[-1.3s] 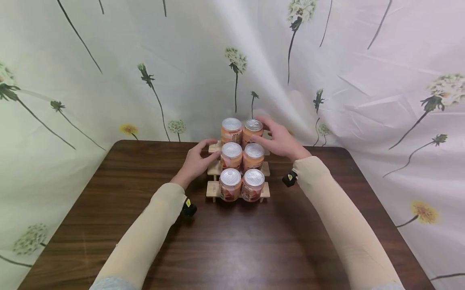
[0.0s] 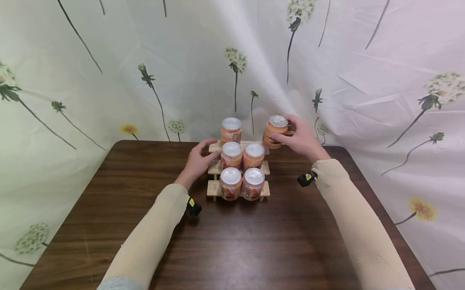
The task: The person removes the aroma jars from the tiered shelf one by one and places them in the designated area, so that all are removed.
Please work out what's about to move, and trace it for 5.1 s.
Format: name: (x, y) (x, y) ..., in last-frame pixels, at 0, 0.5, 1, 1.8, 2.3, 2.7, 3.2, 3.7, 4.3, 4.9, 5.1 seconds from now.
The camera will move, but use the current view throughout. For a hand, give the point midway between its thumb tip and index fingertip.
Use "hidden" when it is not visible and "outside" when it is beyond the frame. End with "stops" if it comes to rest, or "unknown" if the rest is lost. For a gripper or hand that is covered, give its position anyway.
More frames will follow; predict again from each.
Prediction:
orange can with silver lid: (275, 131) (290, 151) (284, 162) stops
peach can with silver lid: (231, 130) (231, 130) (231, 130) (231, 130) (231, 130) (231, 130) (231, 130) (231, 130) (231, 130) (253, 122) (273, 122)
left hand: (210, 146) (207, 154) (206, 161) (209, 166) stops
right hand: (265, 127) (279, 147) (275, 159) (274, 158) (274, 157) (264, 133) (232, 124) (223, 129) (219, 128) (242, 118) (261, 116)

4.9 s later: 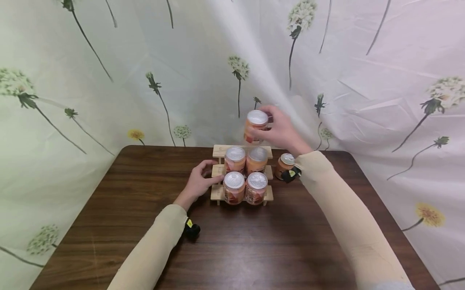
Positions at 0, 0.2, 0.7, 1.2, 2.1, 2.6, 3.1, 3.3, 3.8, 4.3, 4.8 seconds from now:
peach can with silver lid: (256, 126) (275, 126) (311, 140) (313, 155) (306, 168) (304, 169) (301, 166) stops
right hand: (244, 123) (263, 121) (299, 135) (305, 150) (299, 164) (298, 165) (296, 149) (283, 144) (248, 157) stops

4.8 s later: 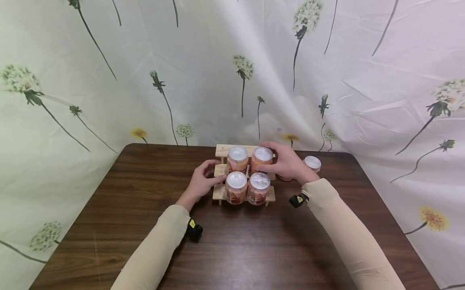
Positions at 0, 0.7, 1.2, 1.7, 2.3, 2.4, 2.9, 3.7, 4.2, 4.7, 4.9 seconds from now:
orange can with silver lid: (262, 160) (288, 158) (296, 174) (293, 187) stops
peach can with silver lid: (238, 160) (238, 160) (238, 160) (238, 160) (238, 160) (238, 160) (238, 160) (238, 159) (239, 158) (269, 147) (288, 148)
right hand: (249, 156) (276, 152) (285, 168) (282, 182) (284, 181) (284, 180) (280, 164) (224, 156) (226, 156) (256, 143) (276, 142)

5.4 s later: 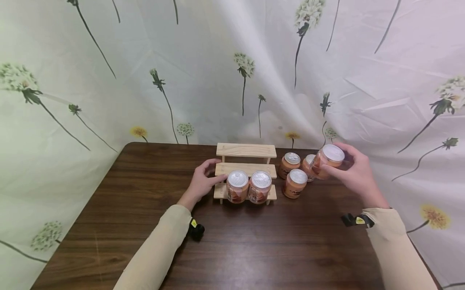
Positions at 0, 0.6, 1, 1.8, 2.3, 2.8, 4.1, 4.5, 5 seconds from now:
peach can with silver lid: (328, 161) (320, 185) stops
peach can with red label: (260, 188) (260, 188) (260, 188) (260, 188) (260, 188) (260, 188) (279, 199) (294, 203) (299, 205)
right hand: (317, 156) (312, 180) (309, 181) (310, 179) (300, 168) (252, 181) (269, 194) (283, 199) (288, 201)

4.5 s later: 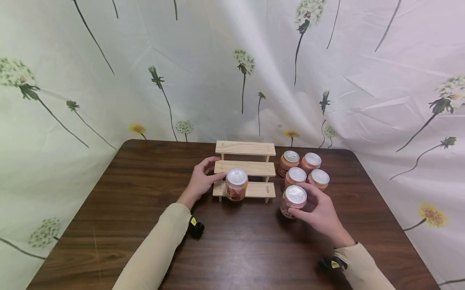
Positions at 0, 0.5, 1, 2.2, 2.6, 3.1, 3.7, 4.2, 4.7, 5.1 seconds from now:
peach can with red label: (236, 184) (236, 184) (236, 184) (236, 184) (236, 184) (236, 183) (238, 185) (247, 186) (277, 179) (303, 175)
right hand: (283, 197) (287, 199) (291, 198) (277, 183) (241, 182) (224, 180) (225, 182) (234, 182) (264, 176) (293, 170)

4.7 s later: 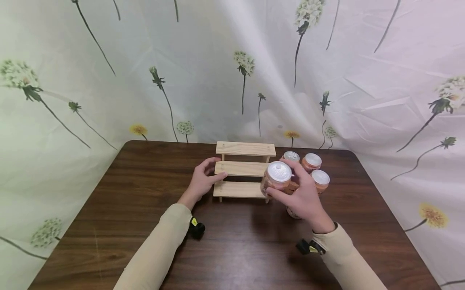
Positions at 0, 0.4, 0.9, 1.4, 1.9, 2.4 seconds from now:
peach can with red label: (277, 180) (303, 176) (332, 180) (337, 192) (329, 203) (325, 204)
right hand: (264, 176) (292, 170) (322, 177) (327, 189) (319, 199) (315, 201)

